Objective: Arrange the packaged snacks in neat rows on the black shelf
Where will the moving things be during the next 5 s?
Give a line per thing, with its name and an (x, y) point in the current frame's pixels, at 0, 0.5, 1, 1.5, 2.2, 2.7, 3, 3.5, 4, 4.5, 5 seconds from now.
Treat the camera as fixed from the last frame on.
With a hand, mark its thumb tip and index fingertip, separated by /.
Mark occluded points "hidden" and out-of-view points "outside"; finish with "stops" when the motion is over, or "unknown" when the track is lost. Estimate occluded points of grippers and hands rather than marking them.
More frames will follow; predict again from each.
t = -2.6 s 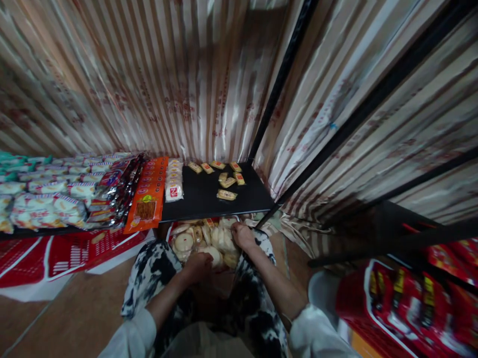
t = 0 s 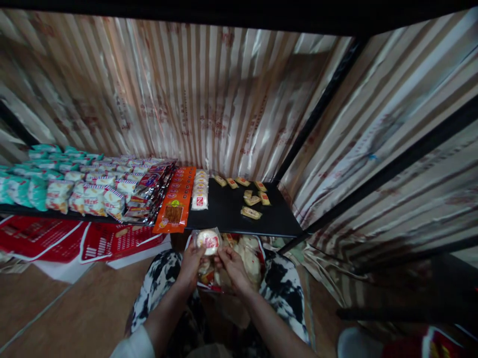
round white cake packet with red label: (208, 242) (204, 237) (201, 213) (202, 209) stops
right hand: (218, 247)/(218, 249) (211, 237)/(209, 233) (205, 213)/(204, 212) (206, 209)/(207, 206) (205, 209)/(208, 205) (210, 212)/(211, 206) (217, 233)/(213, 229) (211, 262)/(205, 254) (210, 263)/(205, 254) (204, 263)/(202, 254) (208, 261)/(207, 256)

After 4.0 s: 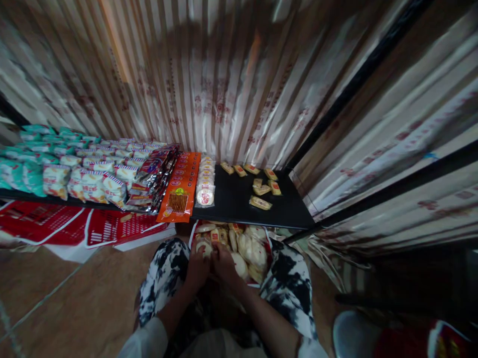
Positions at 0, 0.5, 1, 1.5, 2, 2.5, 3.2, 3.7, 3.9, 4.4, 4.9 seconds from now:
round white cake packet with red label: (205, 250) (208, 250) (212, 252) (229, 239) (229, 236) (212, 230) (208, 227) (214, 213) (209, 209) (206, 205) (206, 203)
left hand: (205, 257)/(207, 248) (204, 258)/(205, 244) (208, 261)/(209, 246) (224, 251)/(225, 237) (220, 247)/(223, 233) (210, 233)/(211, 231) (204, 234)/(210, 235) unknown
right hand: (216, 253)/(211, 244) (210, 253)/(208, 244) (215, 252)/(213, 247) (236, 235)/(234, 231) (238, 232)/(237, 229) (228, 228)/(229, 223) (212, 234)/(211, 232) (218, 214)/(222, 211) (214, 208)/(217, 204) (211, 202)/(212, 198) (210, 205)/(213, 194)

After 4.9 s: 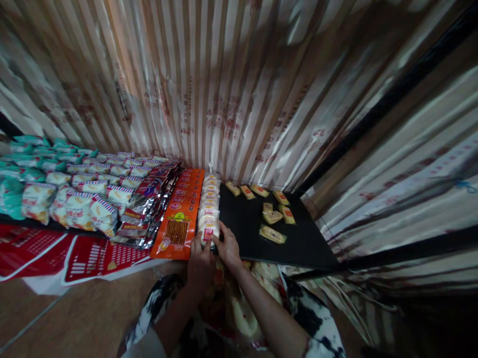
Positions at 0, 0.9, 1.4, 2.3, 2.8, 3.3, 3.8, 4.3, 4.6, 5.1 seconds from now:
round white cake packet with red label: hidden hidden hidden hidden hidden hidden hidden (209, 281) (212, 291) (228, 293)
left hand: (209, 251)/(212, 239) (214, 246)/(213, 234) (209, 242)/(212, 231) (206, 244)/(212, 231) (207, 247)/(213, 230) (207, 246)/(213, 230) (214, 262)/(216, 258) (202, 283)/(208, 277) (203, 287)/(209, 278) (212, 292)/(214, 289)
right hand: (213, 236)/(217, 222) (225, 214)/(225, 209) (219, 207)/(217, 204) (222, 188)/(220, 188) (220, 182)/(219, 182) unknown

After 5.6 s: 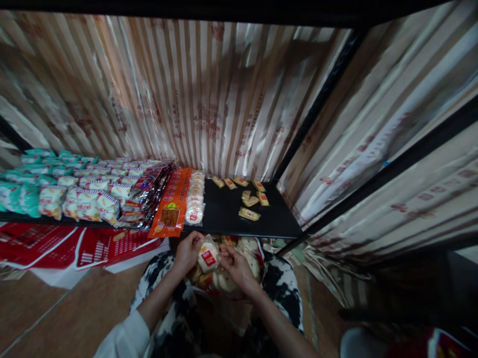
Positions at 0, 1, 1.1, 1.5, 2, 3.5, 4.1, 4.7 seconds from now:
round white cake packet with red label: (208, 257) (202, 225) (202, 221) (208, 199) (213, 179) (218, 170) (215, 170) (214, 170)
left hand: (203, 241)/(204, 244) (199, 240)/(204, 234) (200, 239)/(205, 232) (211, 225)/(209, 211) (212, 196)/(211, 188) (216, 189)/(217, 182) stops
right hand: (218, 256)/(217, 249) (209, 232)/(208, 235) (209, 230)/(209, 234) (213, 208)/(213, 214) (224, 183)/(221, 187) (219, 178)/(219, 178) stops

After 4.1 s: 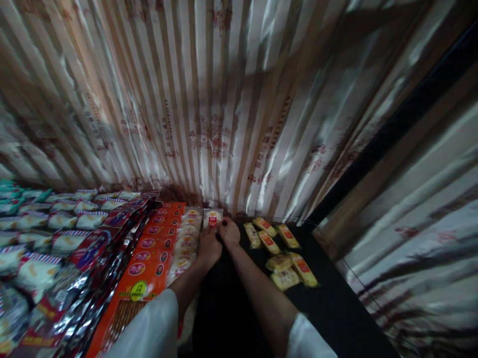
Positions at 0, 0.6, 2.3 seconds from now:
right hand: (220, 222)/(220, 221) (221, 226)/(224, 219) outside

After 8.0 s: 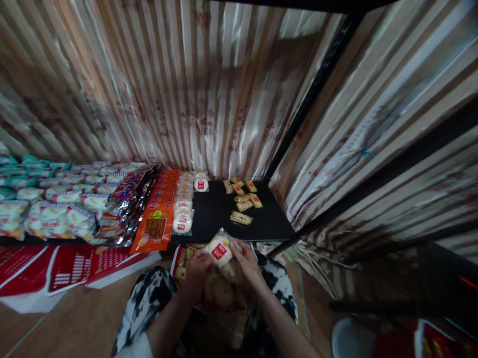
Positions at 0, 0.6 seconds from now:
round white cake packet with red label: (220, 250) (216, 215)
right hand: (231, 243)/(228, 241) (220, 213)/(221, 212)

